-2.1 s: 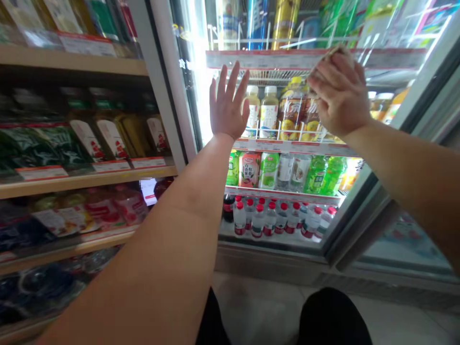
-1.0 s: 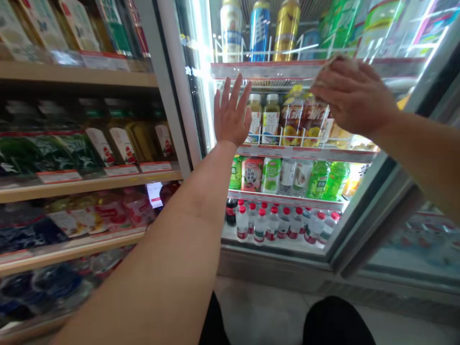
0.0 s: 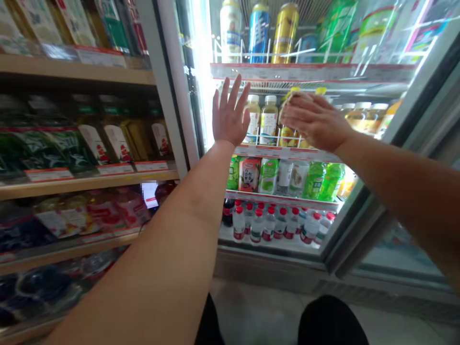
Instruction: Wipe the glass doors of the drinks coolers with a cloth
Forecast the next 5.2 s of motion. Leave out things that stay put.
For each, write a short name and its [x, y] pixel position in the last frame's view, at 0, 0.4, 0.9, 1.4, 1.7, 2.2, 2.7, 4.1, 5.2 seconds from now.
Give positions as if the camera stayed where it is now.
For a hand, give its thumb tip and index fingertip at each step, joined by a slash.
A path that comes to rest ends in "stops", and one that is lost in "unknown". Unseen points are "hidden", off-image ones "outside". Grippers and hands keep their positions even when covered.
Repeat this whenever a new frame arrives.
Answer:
beige patterned cloth: [296, 107] [295, 114] [314, 86] [286, 104] [292, 107] [261, 110] [271, 123] [262, 106] [232, 137]
left hand: [248, 112]/[252, 84] [247, 113]/[251, 85] [246, 114]/[252, 85] [254, 110]/[257, 80] [278, 130]/[295, 117] [266, 131]/[275, 109] [264, 133]/[283, 121] [262, 137]/[277, 119] [236, 156]/[245, 138]
right hand: [292, 125]/[280, 120] [292, 132]/[278, 127] [299, 117]/[286, 107] [290, 117]/[305, 68] [294, 121]/[300, 76] [329, 129]/[343, 99] stops

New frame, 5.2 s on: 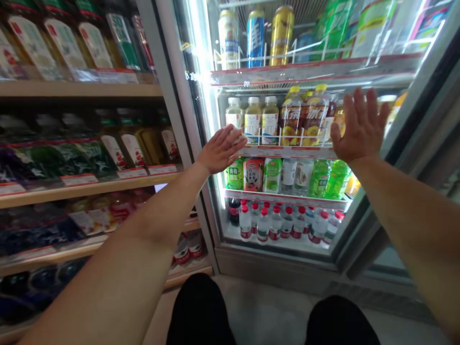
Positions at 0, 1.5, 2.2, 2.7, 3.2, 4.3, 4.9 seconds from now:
beige patterned cloth: [233, 139] [272, 129] [278, 119] [283, 122] [274, 132] [282, 117] [280, 115]
left hand: [238, 156]/[246, 139] [268, 146]/[285, 131] [265, 134]/[292, 123] [275, 128]/[292, 118] [269, 143]/[274, 128] [239, 133]/[241, 108] [242, 133]/[242, 110]
right hand: [329, 126]/[344, 95] [329, 125]/[343, 96] [328, 128]/[342, 97] [328, 127]/[342, 96] [277, 143]/[266, 119] [279, 130]/[267, 129] [273, 134]/[262, 129]

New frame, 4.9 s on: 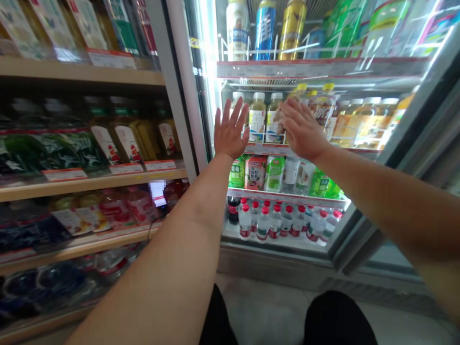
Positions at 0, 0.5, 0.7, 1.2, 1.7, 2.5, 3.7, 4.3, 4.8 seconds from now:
beige patterned cloth: [290, 112] [287, 131] [293, 97] [301, 81] [290, 96] [285, 95] [292, 78] [287, 117] [300, 111]
right hand: [282, 132]/[270, 126] [281, 140]/[272, 135] [285, 124]/[274, 123] [287, 105]/[275, 97] [278, 112]/[271, 96] [279, 111]/[266, 100] [281, 104]/[270, 95] [285, 124]/[271, 118] [297, 124]/[283, 118]

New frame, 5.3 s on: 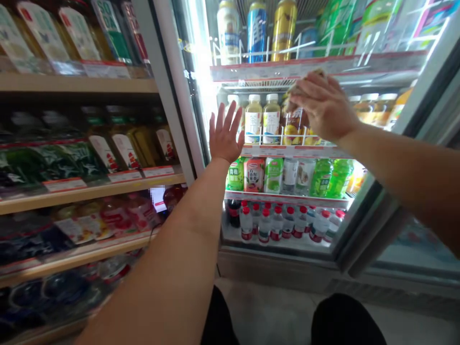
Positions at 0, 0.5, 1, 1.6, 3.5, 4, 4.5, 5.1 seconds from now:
beige patterned cloth: [306, 87] [313, 76] [308, 91] [314, 99] hidden [361, 81] [328, 94] [299, 89]
right hand: [299, 113]/[285, 104] [299, 104]/[285, 94] [301, 114]/[287, 105] [309, 113]/[293, 107] unknown

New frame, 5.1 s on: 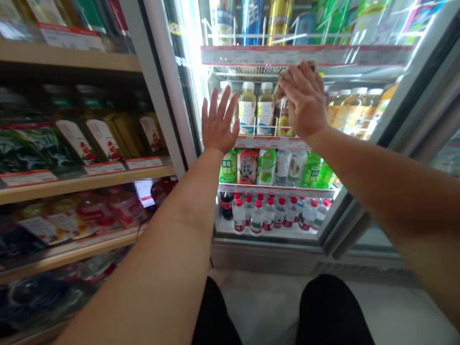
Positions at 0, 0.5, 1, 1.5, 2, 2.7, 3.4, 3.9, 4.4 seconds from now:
beige patterned cloth: [296, 78] [279, 80] [279, 64] [287, 78] [298, 96] [341, 83] hidden hidden hidden
right hand: [283, 98]/[273, 84] [271, 103]/[259, 92] [268, 89]/[256, 79] [276, 94]/[262, 85] [290, 107]/[276, 97] [327, 98]/[316, 85] unknown

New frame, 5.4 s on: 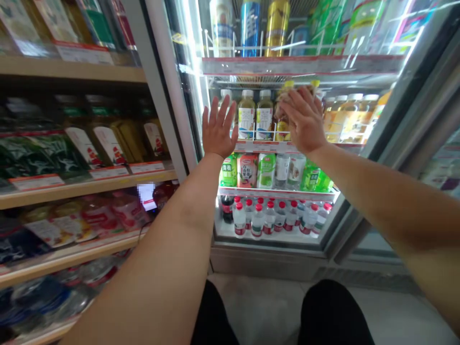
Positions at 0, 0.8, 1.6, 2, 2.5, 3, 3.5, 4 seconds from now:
beige patterned cloth: [296, 102] [248, 131] [249, 127] [254, 125] [279, 136] [292, 122] [301, 111] [274, 138]
left hand: [239, 127]/[237, 102] [240, 128]/[235, 104] [238, 137]/[248, 121] [249, 134]/[255, 122] [272, 137]/[286, 134] [279, 136]/[300, 133] [289, 130]/[309, 127] [264, 146]/[284, 143]
right hand: [287, 114]/[276, 103] [253, 139]/[237, 116] [337, 121]/[342, 97] [333, 127]/[340, 102] stops

